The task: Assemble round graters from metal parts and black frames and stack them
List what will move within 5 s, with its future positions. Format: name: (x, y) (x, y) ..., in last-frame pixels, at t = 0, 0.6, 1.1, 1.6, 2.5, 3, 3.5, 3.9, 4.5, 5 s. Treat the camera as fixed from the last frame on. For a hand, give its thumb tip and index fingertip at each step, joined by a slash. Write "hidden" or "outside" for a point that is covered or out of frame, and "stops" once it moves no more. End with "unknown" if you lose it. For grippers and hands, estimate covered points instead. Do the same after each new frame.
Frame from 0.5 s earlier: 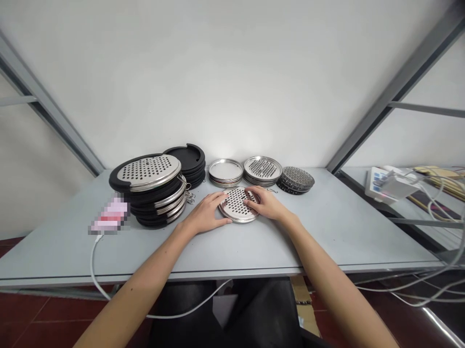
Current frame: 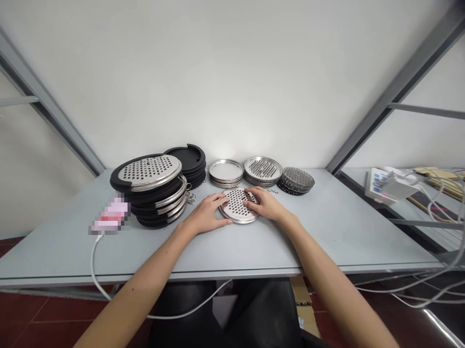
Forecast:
round perforated metal grater disc: (240, 205) (241, 197) (236, 191) (237, 194) (242, 188) (240, 194) (236, 190) (235, 192) (238, 191) (239, 191)
left hand: (230, 222)/(231, 200) (228, 204)/(229, 192) (220, 194)/(222, 190) (224, 199)/(226, 191) (223, 199)/(222, 185) (224, 200)/(228, 191) (222, 199)/(223, 189) (224, 200)/(225, 187) (221, 198)/(224, 189) (224, 202)/(226, 186)
right hand: (244, 202)/(243, 192) (256, 186)/(244, 191) (248, 197)/(245, 187) (247, 198)/(244, 190) (251, 192)/(250, 184) (246, 198)/(244, 186) (251, 192)/(250, 185) (251, 193)/(251, 185) (251, 193)/(249, 184) (248, 196)/(246, 188)

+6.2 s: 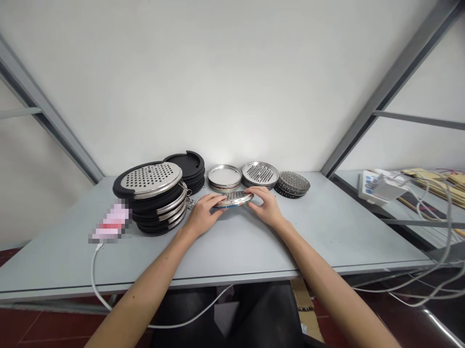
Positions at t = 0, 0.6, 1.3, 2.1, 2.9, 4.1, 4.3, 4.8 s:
round perforated metal grater disc: (234, 199) (234, 202) (234, 203) (235, 204) (238, 208) (241, 205) (241, 206) (239, 212)
left hand: (223, 208)/(228, 198) (222, 212)/(228, 199) (223, 213)/(229, 200) (226, 210)/(228, 199) (232, 223)/(237, 205) (233, 219)/(235, 201) (233, 220)/(235, 203) (236, 232)/(237, 213)
right hand: (248, 201)/(244, 192) (249, 201)/(244, 192) (245, 205)/(241, 194) (245, 205)/(241, 197) (244, 202)/(239, 200) (244, 219)/(240, 198) (244, 225)/(239, 200) (246, 205)/(238, 203)

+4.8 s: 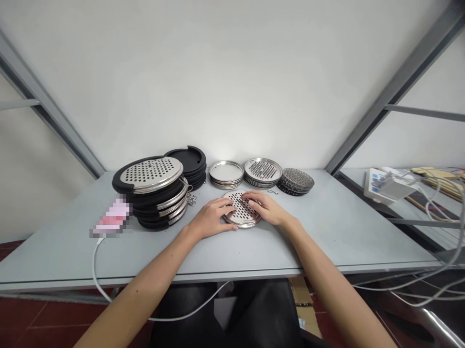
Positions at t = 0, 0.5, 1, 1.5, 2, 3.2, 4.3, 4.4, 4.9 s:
round perforated metal grater disc: (241, 209) (244, 208) (247, 205) (247, 205) (247, 205) (247, 205) (247, 205) (247, 205) (253, 209)
round black frame: (185, 159) (185, 159) (185, 159) (185, 159) (185, 157) (235, 180) (234, 200) (232, 201) (230, 202)
left hand: (237, 229)/(238, 210) (236, 224)/(242, 213) (232, 213)/(236, 205) (234, 214)/(236, 199) (234, 218)/(239, 213) (214, 194)/(216, 185) (219, 196)/(223, 201) (221, 198)/(225, 201) (230, 219)/(228, 220)
right hand: (247, 202)/(240, 199) (247, 201)/(244, 199) (249, 198)/(247, 197) (244, 182)/(239, 179) (202, 172)/(192, 166) (244, 189)/(234, 178) (233, 221)/(227, 213) (238, 213)/(234, 207) (257, 191)/(250, 186)

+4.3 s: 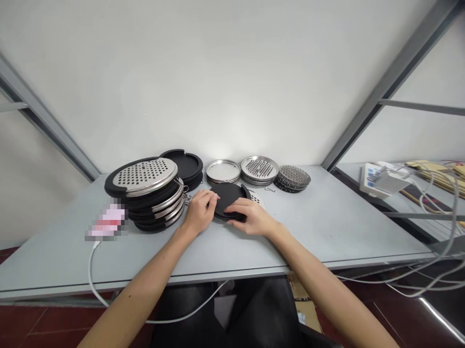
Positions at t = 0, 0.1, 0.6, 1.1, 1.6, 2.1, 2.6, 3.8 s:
round perforated metal grater disc: (253, 200) (253, 200) (250, 208) (246, 209) (254, 207) (261, 204) (265, 202) (258, 196)
round black frame: (230, 200) (228, 201) (226, 202) (220, 204) (221, 210) (220, 214) (225, 212) (226, 208)
left hand: (215, 196)/(220, 201) (217, 198)/(221, 201) (227, 219)/(225, 220) (227, 219)/(232, 208) (231, 230)/(220, 228) (231, 237)/(215, 230) (222, 233)/(233, 229) (220, 209)/(225, 203)
right hand: (230, 221)/(224, 213) (235, 212)/(230, 207) (254, 189)/(247, 184) (242, 201)/(238, 192) (253, 193)/(249, 193) (257, 191)/(259, 193) (244, 201)/(246, 194) (257, 208)/(246, 185)

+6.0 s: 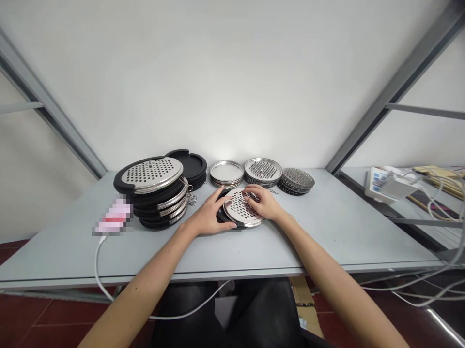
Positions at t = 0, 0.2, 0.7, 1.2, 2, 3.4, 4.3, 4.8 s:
left hand: (234, 228)/(232, 197) (233, 227)/(230, 194) (233, 227)/(231, 201) (232, 228)/(232, 201) (230, 225)/(228, 192) (229, 222)/(227, 192) stops
right hand: (246, 197)/(243, 192) (248, 198)/(245, 191) (248, 198)/(243, 191) (246, 199)/(241, 192) (259, 221)/(248, 191) (253, 222)/(247, 188) stops

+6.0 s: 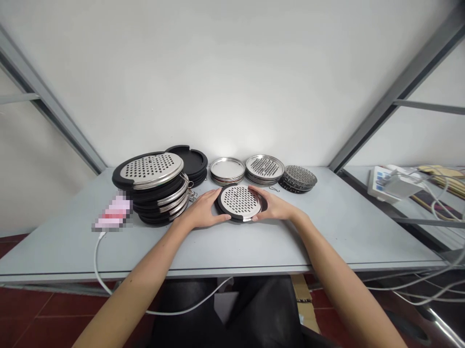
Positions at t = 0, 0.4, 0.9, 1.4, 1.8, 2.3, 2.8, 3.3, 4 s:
round perforated metal grater disc: (240, 201) (241, 202) (241, 201) (241, 202) (241, 201) (241, 202) (241, 195) (247, 190) (250, 186)
round black frame: (238, 204) (238, 204) (238, 204) (238, 205) (238, 204) (238, 204) (238, 199) (242, 194) (242, 194)
right hand: (253, 221)/(247, 185) (253, 220)/(247, 185) (253, 220)/(247, 185) (253, 220)/(246, 185) (253, 220)/(247, 186) (252, 220)/(246, 188) (251, 214)/(245, 188) (256, 194)/(254, 187) (261, 190)/(255, 184)

